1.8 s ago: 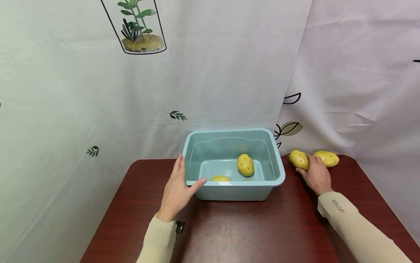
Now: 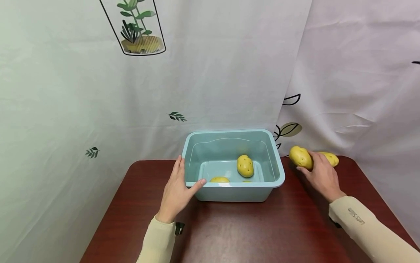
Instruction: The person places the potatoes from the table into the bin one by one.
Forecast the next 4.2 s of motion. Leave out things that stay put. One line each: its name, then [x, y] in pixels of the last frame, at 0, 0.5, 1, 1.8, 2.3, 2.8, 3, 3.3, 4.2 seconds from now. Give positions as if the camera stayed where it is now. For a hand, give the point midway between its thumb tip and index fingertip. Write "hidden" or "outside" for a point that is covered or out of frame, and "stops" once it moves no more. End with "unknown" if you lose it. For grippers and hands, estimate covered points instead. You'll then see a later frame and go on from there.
yellow potato: [301, 157] [300, 157] [299, 156] [297, 154] [297, 152] [296, 150] [295, 150] [294, 150] [284, 150]
right hand: [304, 161] [303, 160] [302, 160] [300, 158] [300, 156] [298, 154] [298, 155] [296, 154] [287, 156]

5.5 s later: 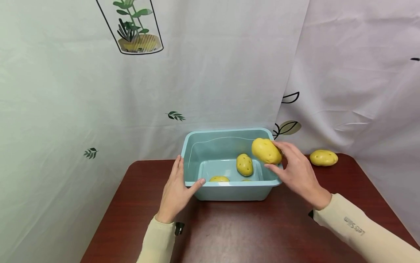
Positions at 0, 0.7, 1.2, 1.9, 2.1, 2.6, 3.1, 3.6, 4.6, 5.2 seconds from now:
yellow potato: [266, 151] [260, 154] [258, 156] [253, 174] stops
right hand: [269, 156] [262, 159] [260, 162] [261, 162] [264, 161] [272, 157] [282, 153] [294, 152] [313, 154] [314, 157]

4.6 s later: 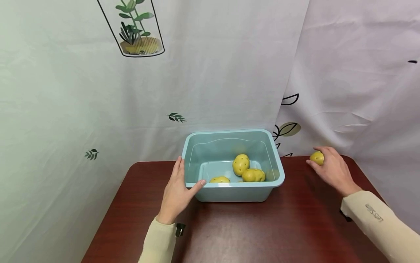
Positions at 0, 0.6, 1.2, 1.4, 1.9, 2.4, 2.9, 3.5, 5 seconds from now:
right hand: [312, 155] [314, 158] [317, 160] [319, 160] [322, 160] [325, 160] stops

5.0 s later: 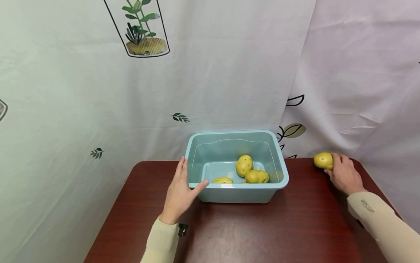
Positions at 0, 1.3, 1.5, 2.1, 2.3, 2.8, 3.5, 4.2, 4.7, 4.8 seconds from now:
right hand: [331, 163] [326, 165] [325, 166] [325, 167] [326, 167] [327, 168] [325, 168] [324, 168] stops

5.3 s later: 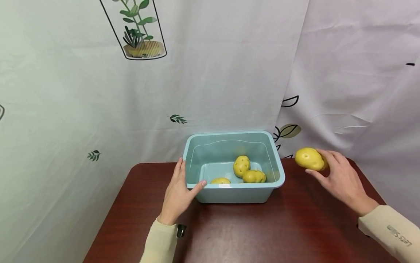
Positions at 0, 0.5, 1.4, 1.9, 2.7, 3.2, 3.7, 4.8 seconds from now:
yellow potato: [310, 159] [306, 157] [299, 155] [293, 154] [282, 151] [274, 150] [267, 150] [259, 152]
right hand: [313, 163] [310, 161] [302, 159] [295, 158] [283, 154] [275, 153] [269, 153] [261, 155]

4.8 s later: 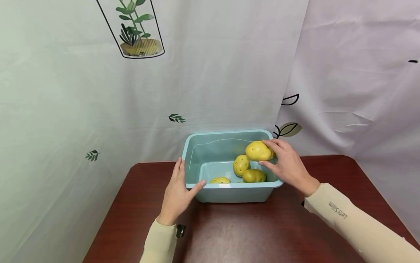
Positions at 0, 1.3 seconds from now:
yellow potato: [259, 151] [252, 165]

